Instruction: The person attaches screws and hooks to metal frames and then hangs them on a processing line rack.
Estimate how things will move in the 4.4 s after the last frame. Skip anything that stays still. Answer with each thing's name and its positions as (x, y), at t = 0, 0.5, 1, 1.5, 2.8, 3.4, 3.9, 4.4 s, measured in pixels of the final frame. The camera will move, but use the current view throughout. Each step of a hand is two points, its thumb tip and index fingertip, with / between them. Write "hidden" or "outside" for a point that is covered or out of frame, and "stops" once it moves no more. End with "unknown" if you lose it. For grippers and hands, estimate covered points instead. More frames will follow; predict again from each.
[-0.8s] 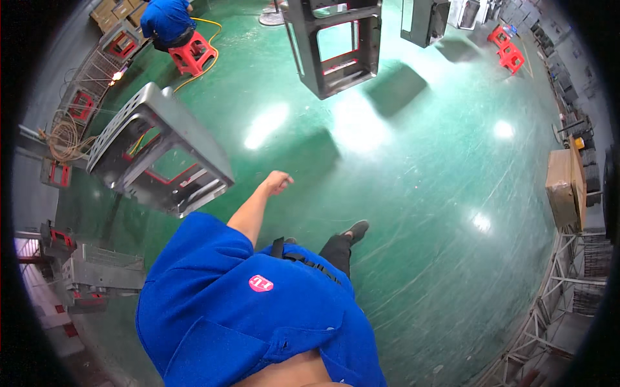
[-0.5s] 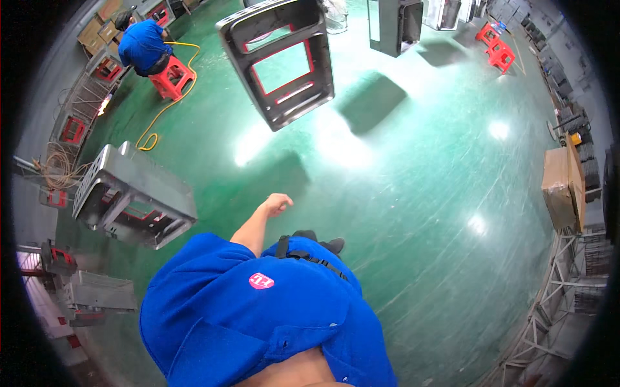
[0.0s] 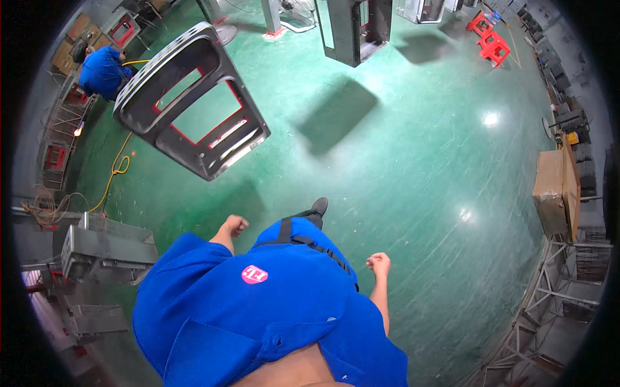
left hand: (243, 222)/(247, 224) (362, 107)/(364, 110) (356, 120)/(361, 121) (403, 46)/(406, 49) (436, 16)/(439, 19) (446, 20)/(447, 22) (449, 16)/(451, 19) (461, 11)/(463, 13)
right hand: (371, 259)/(373, 256) (407, 241)/(407, 239) (464, 147)/(464, 147) (468, 129)/(469, 129) (481, 63)/(481, 63) (488, 55)/(487, 54) (488, 47)/(488, 48) (490, 43)/(491, 44)

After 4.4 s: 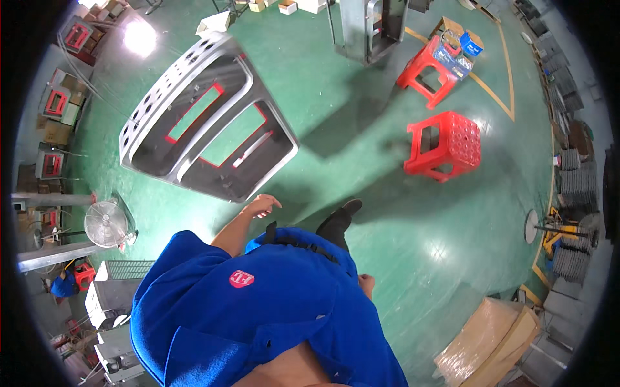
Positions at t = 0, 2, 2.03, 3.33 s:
left hand: (271, 204)/(279, 207) (403, 63)/(405, 65) (406, 60)/(408, 62) (491, 37)/(491, 38)
right hand: (356, 274)/(358, 277) (468, 97)/(468, 97) (469, 97)/(469, 98) (512, 103)/(511, 103)

